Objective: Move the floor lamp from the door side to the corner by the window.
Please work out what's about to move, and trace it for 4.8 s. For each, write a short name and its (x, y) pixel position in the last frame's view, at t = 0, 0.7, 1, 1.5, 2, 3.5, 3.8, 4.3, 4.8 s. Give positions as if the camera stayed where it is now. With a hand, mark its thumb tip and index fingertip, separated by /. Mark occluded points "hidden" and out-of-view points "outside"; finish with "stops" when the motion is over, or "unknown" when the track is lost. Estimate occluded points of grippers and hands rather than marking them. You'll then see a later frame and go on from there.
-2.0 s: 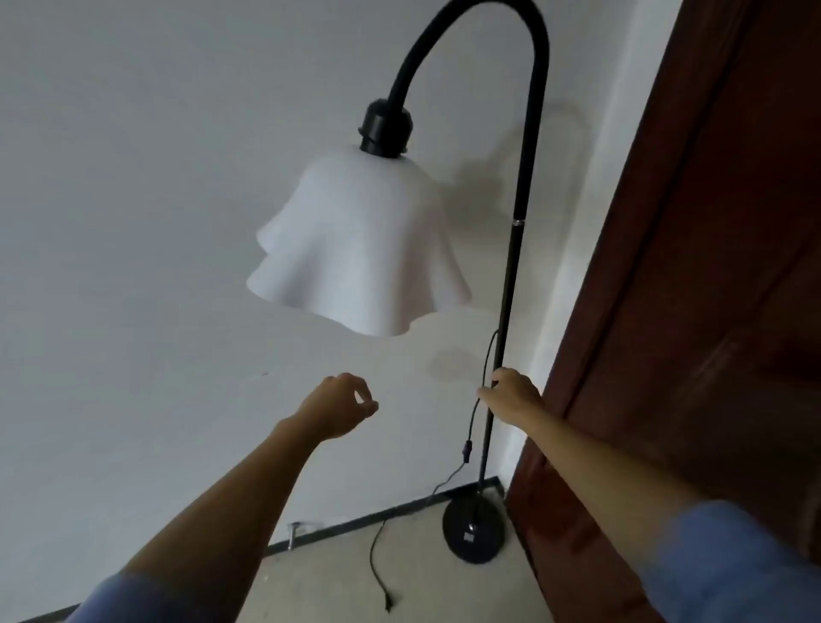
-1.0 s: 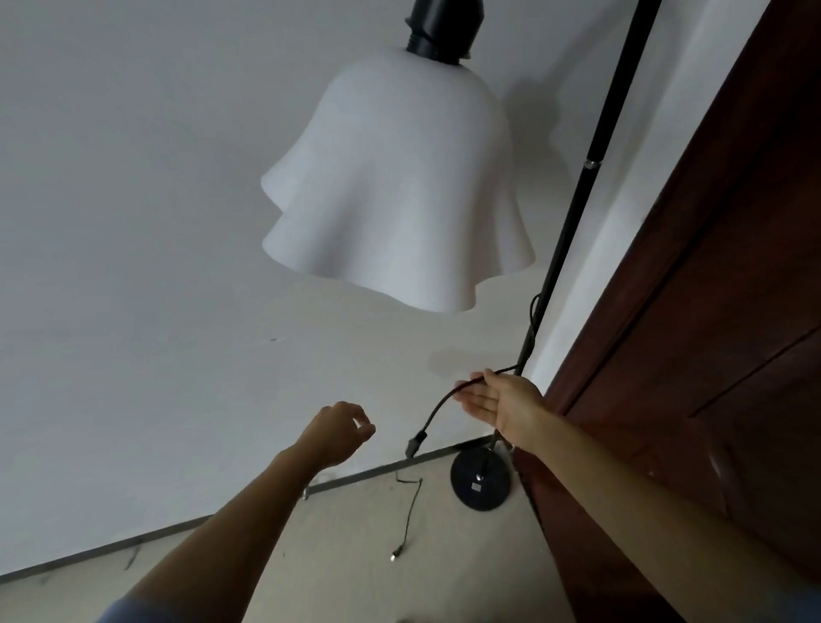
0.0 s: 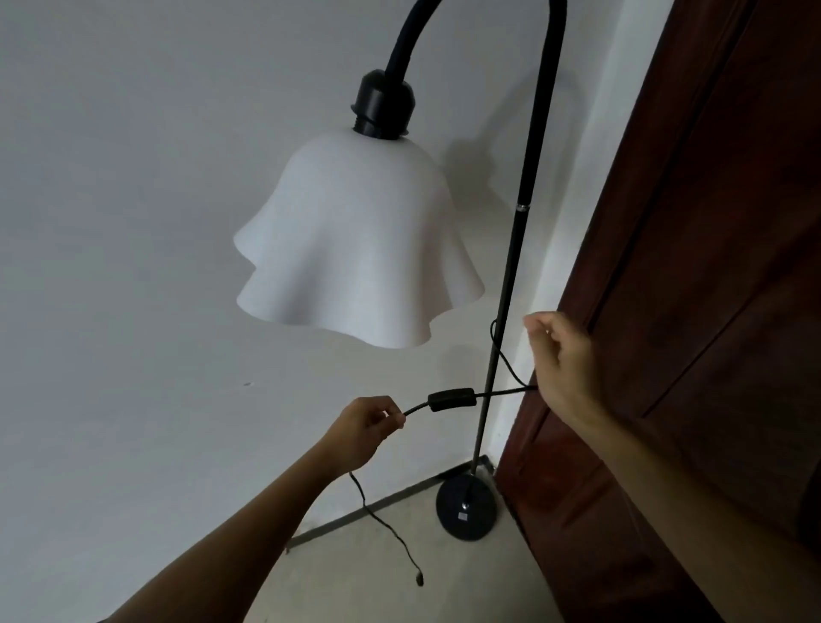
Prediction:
black floor lamp with white shade: (516, 251) (516, 251) (516, 251) (516, 251) (475, 248) hidden hidden hidden hidden
black power cord with inline switch: (434, 403) (519, 290) (429, 449) (412, 448) (448, 489) hidden hidden hidden hidden
left hand: (401, 415)/(400, 430) (355, 396)/(359, 446) (358, 425)/(335, 458) (389, 432)/(368, 463) (348, 448)/(349, 481) unknown
right hand: (531, 325)/(522, 326) (593, 265)/(584, 293) (527, 381)/(526, 411) (525, 290)/(510, 315) (465, 259)/(470, 299) unknown

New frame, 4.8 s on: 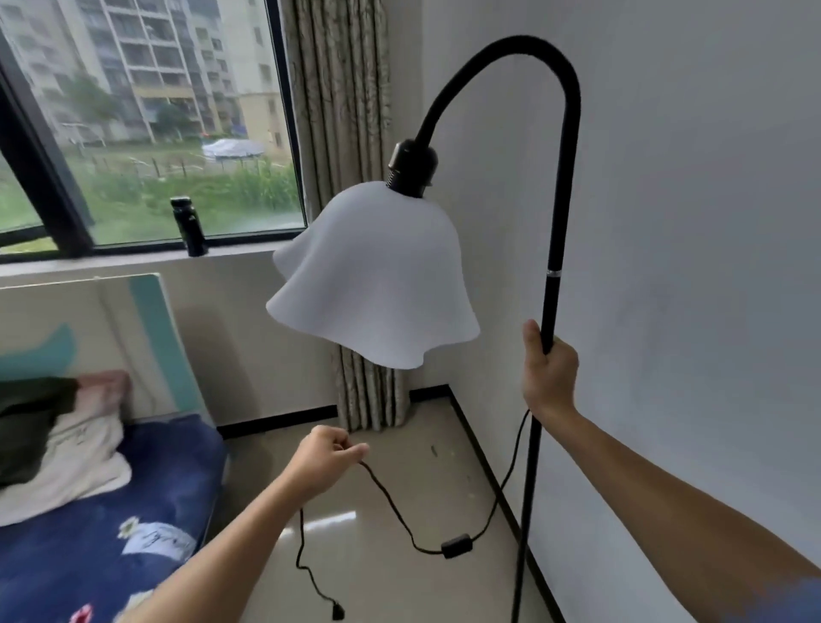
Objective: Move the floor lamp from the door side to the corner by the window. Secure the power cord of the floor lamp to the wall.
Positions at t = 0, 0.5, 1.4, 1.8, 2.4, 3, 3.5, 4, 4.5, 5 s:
black floor lamp with white shade: (550, 308) (489, 247) (452, 222) (449, 227) (426, 335) stops
black power cord with inline switch: (418, 548) (385, 363) (392, 278) (393, 272) (393, 279) (419, 293) (454, 357) (455, 372) (483, 356) (481, 358)
left hand: (367, 449)/(349, 464) (360, 319)/(348, 324) (374, 261)/(369, 261) (378, 258)/(374, 259) (382, 273)/(378, 270) (417, 314)/(412, 317) (439, 368)/(440, 370) (453, 397)/(453, 398) (468, 397)/(467, 397) (468, 397)/(471, 397)
right hand: (527, 322)/(541, 365) (453, 237)/(459, 260) (429, 202)/(430, 214) (428, 202)/(431, 212) (430, 235)/(435, 243) (461, 337)/(460, 345) (465, 382)/(462, 395) (480, 411)/(482, 415) (482, 395)/(484, 398) (473, 380)/(473, 380)

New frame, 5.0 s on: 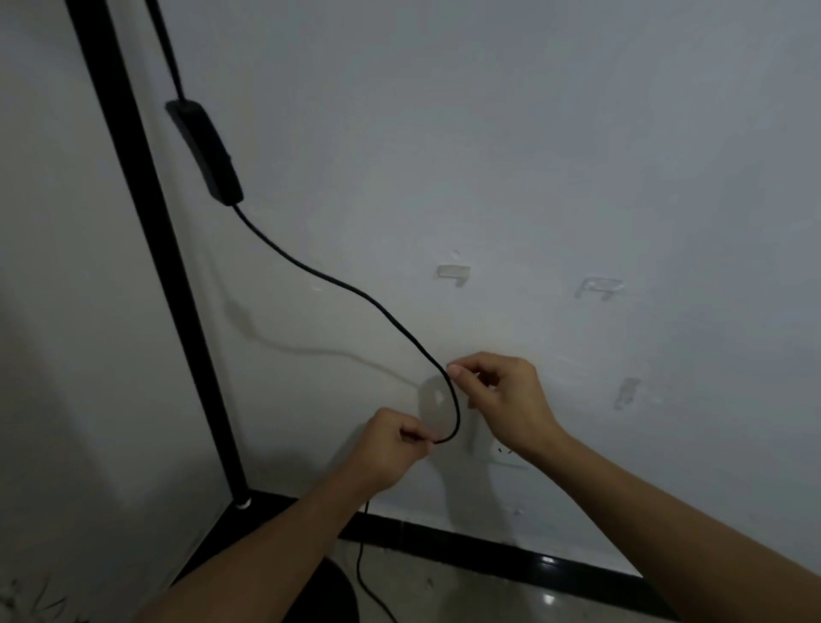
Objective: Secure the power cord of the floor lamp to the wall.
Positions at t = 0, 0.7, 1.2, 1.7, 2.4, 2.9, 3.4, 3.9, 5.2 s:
black power cord with inline switch: (378, 306) (426, 276) (423, 281) (423, 267) (452, 271) (484, 279) (478, 281) (470, 275) (519, 284)
left hand: (427, 443)/(433, 437) (410, 368)/(404, 355) (410, 279)/(412, 282) (414, 265)/(405, 263) (410, 267)/(400, 276) (520, 335)/(545, 315) (544, 318)/(530, 319) (537, 297)/(520, 306) (614, 477)/(624, 508)
right hand: (453, 367)/(445, 372) (489, 328)/(480, 333) (473, 264)/(477, 268) (469, 257)/(478, 265) (508, 403)/(503, 405) (575, 405)/(575, 425) (629, 287)/(629, 290) (639, 279)/(644, 282) (652, 376)/(658, 385)

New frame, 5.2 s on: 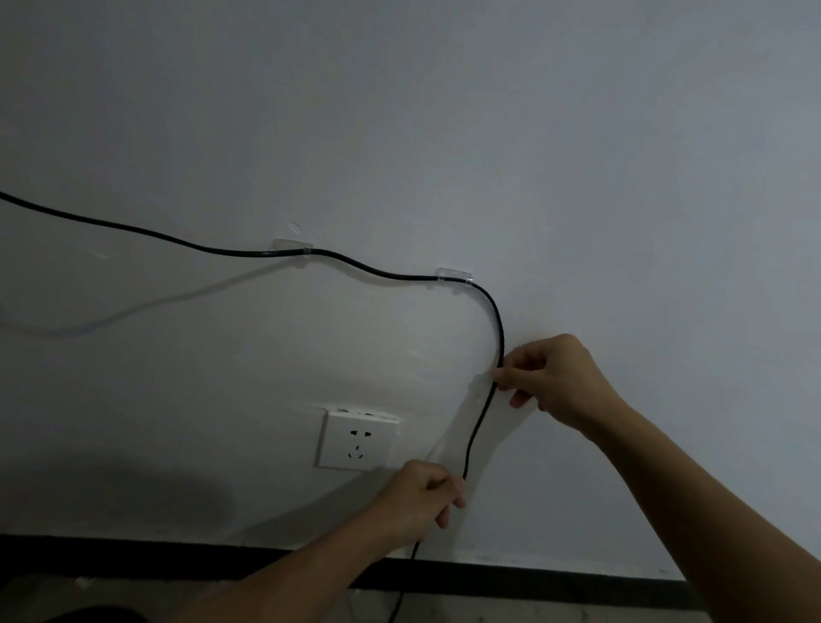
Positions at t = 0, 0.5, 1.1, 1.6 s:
left hand: (459, 475)/(464, 507) (485, 489)/(494, 516) (486, 484)/(494, 501) (489, 491)/(498, 503)
right hand: (496, 373)/(501, 382) (481, 382)/(483, 375) (478, 363)/(487, 366) (478, 403)/(492, 416)

